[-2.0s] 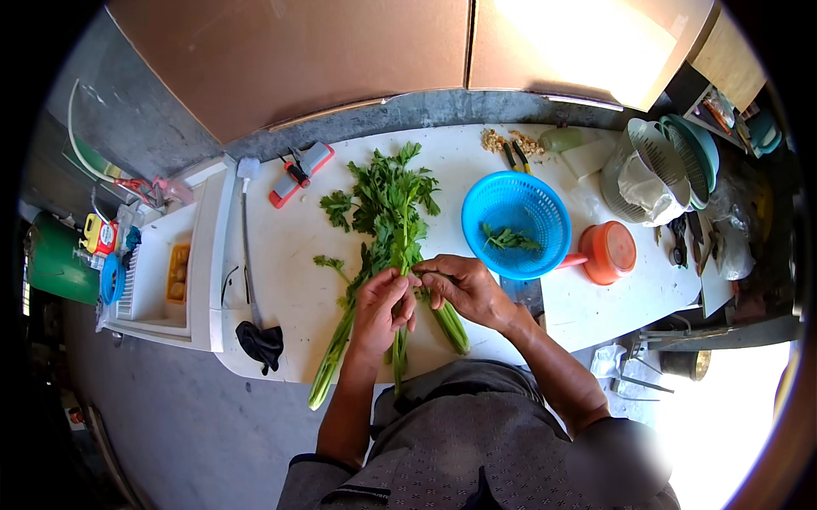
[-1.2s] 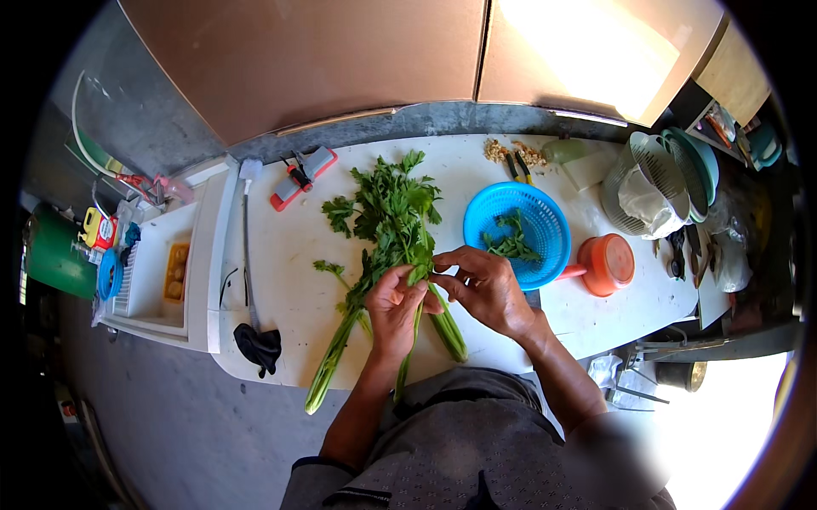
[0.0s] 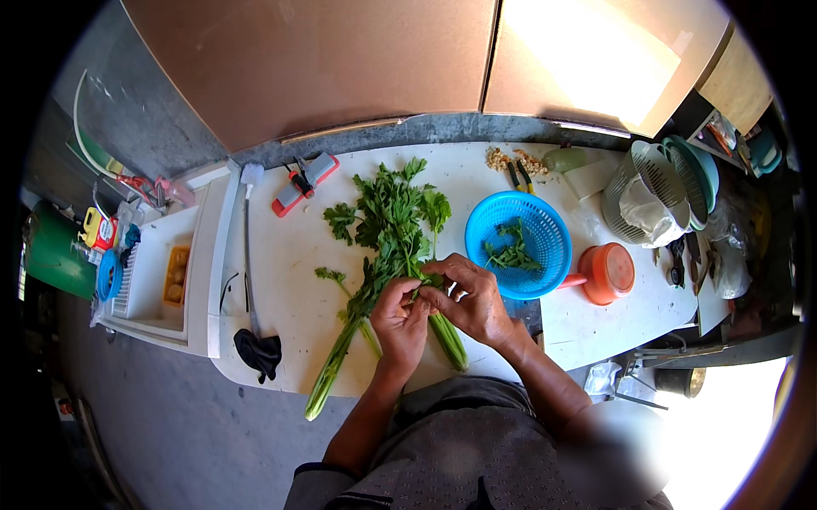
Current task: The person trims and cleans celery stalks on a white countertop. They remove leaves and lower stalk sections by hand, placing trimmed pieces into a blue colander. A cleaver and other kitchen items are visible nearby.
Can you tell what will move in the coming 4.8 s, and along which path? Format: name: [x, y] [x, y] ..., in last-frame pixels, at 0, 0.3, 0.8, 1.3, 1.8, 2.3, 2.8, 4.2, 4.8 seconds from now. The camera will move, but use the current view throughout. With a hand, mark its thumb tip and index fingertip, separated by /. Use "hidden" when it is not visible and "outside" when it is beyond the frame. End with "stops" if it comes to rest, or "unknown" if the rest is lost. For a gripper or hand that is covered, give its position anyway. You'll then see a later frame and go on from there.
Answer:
forked pale celery stalk: [419, 314] [415, 315] [426, 308] [429, 305] [434, 308] [411, 322] [272, 317] [295, 317] [295, 317]
leafy celery bunch: [355, 319] [355, 319] [355, 319] [355, 319] [355, 319] [355, 319] [355, 319] [353, 317] [378, 312]
left hand: [427, 295]/[422, 283] [423, 290]/[416, 277] [429, 292]/[426, 279] [431, 294]/[428, 288] [435, 304]/[434, 297] [429, 307]/[431, 301] [292, 269]/[294, 267] [352, 338]/[339, 334] [358, 322]/[350, 324]
right hand: [427, 293]/[428, 274] [432, 291]/[433, 282] [441, 289]/[444, 285] [522, 246]/[524, 230] [479, 256]/[474, 249] [499, 244]/[493, 246] [543, 240]/[544, 228] [482, 317]/[480, 313] [419, 328]/[416, 320]

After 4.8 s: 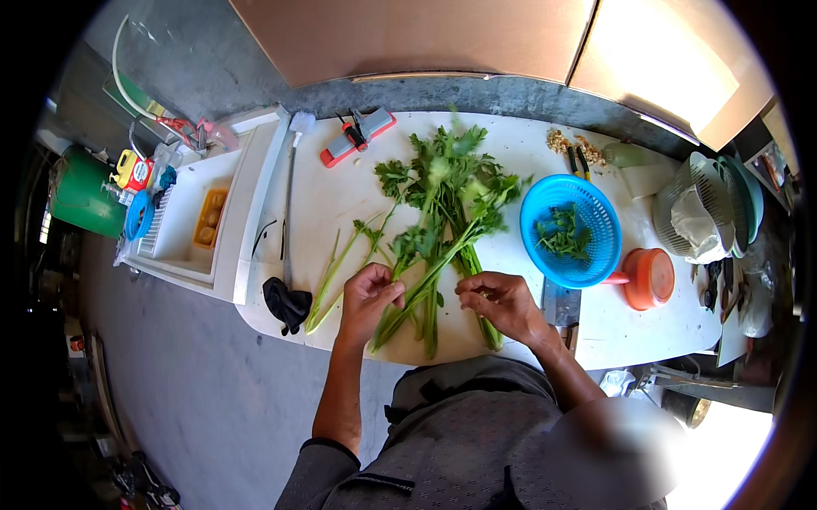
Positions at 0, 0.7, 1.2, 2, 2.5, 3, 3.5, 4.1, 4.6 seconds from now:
leafy celery bunch: [428, 275] [436, 268] [432, 263] [442, 269] stops
left hand: [401, 284]/[392, 284] [421, 282]/[421, 293] [422, 279]/[418, 286] [434, 293]/[431, 299] [441, 294]/[436, 301] [439, 299]/[435, 301] [444, 305]/[436, 309] [438, 298]/[433, 302] [440, 298]/[436, 300]
right hand: [465, 299]/[462, 291] [440, 276]/[439, 269] [452, 279]/[451, 271] [453, 293]/[447, 284] [454, 289]/[452, 282] [456, 296]/[453, 293] [459, 307]/[458, 304] [469, 287]/[463, 286] [462, 305]/[458, 302]

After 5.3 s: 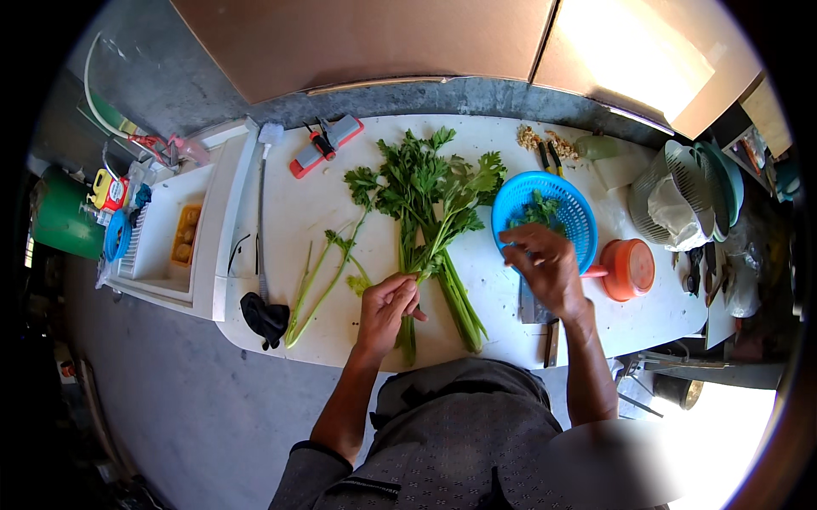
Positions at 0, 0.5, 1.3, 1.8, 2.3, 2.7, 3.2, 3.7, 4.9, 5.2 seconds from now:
leafy celery bunch: [426, 261] [424, 262] [436, 251] [444, 248] stops
thin green celery stalk: hidden hidden [453, 261] [461, 257] [457, 258] [460, 255] [451, 258] [470, 261] [313, 266] [313, 266]
left hand: [414, 285]/[423, 275] [422, 292]/[421, 286] [435, 298]/[437, 290] [461, 251]/[466, 253] [469, 254]/[469, 252] [466, 252]/[465, 253] [457, 261]/[454, 260] [470, 266]/[469, 265] [258, 210]/[236, 200] [412, 256]/[399, 248]
right hand: [508, 256]/[504, 239] [443, 293]/[436, 282] [479, 241]/[480, 231] [483, 247]/[483, 245] [476, 248]/[476, 251] [479, 254]/[480, 253] [525, 223]/[523, 222] [522, 244]/[517, 222] [540, 262]/[541, 245] [496, 281]/[495, 269]

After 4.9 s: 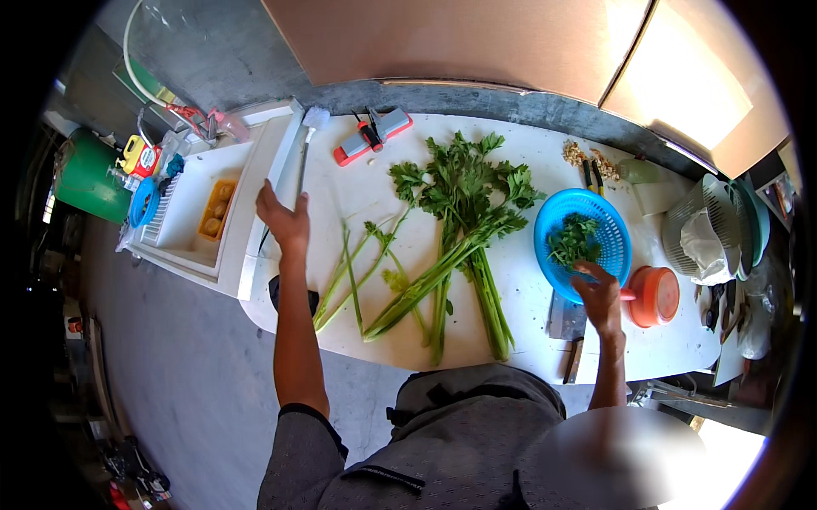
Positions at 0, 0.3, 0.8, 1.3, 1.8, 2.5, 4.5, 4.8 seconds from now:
leafy celery bunch: [437, 273] [437, 273] [468, 257] [487, 270] [496, 269] [497, 275] [524, 247] [521, 253]
celery stalk with pale leaves: hidden hidden [513, 214] [525, 219] [514, 224] [502, 224] [522, 249] [539, 244]
left hand: [298, 194]/[276, 181] [449, 258]/[437, 249] [456, 272]/[448, 265] [469, 272]/[463, 275] [478, 270]/[475, 271] [485, 268]/[479, 277] [524, 265]/[521, 257] [545, 250]/[538, 243]
right hand: [575, 279]/[578, 262] [531, 293]/[531, 280] [499, 289]/[500, 280] [491, 272]/[491, 276] [506, 274]/[522, 245] [523, 266]/[525, 251] [563, 225]/[563, 213] [565, 234]/[568, 215]

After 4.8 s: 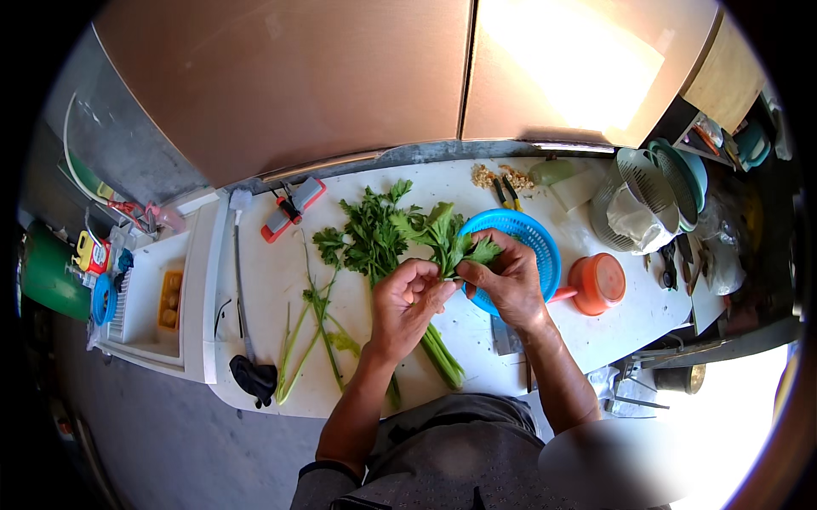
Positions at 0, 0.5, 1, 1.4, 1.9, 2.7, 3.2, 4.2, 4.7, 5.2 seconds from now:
leafy celery bunch: [418, 295] [413, 306] [406, 319] [406, 319] [406, 319] [406, 319] [406, 319] [406, 319] [400, 320] [390, 311]
celery stalk with pale leaves: [440, 280] [435, 284] [427, 284] [425, 280] [432, 279] [439, 288] [443, 298] hidden hidden hidden
left hand: [449, 284]/[442, 279] [433, 283]/[427, 280] [426, 274]/[425, 274] [426, 279]/[427, 278] [435, 280]/[432, 284] [438, 293]/[432, 297] [443, 304]/[437, 308] [369, 263]/[369, 254] [388, 359]/[375, 345] [379, 358]/[376, 350]
right hand: [461, 265]/[462, 247] [453, 274]/[457, 252] [442, 290]/[440, 270] [439, 291]/[438, 272] [446, 292]/[450, 284] [491, 269]/[485, 246] [466, 290]/[463, 280] [462, 319]/[460, 310] [456, 335]/[454, 327] [438, 334]/[436, 324]

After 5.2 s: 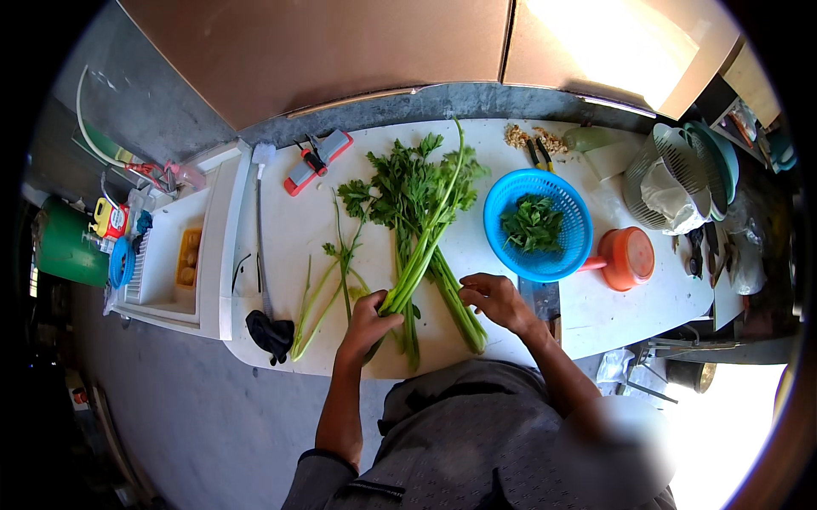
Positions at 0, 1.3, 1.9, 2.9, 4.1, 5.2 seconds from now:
left hand: [400, 317]/[397, 308] [426, 293]/[432, 294] [423, 289]/[420, 283] [420, 275]/[417, 276] [424, 282]/[423, 292] [428, 280]/[427, 289]
right hand: [463, 294]/[462, 284] [436, 294]/[435, 294] [439, 289]/[435, 290] [436, 281]/[433, 285] [462, 299]/[444, 279] [526, 227]/[526, 213]

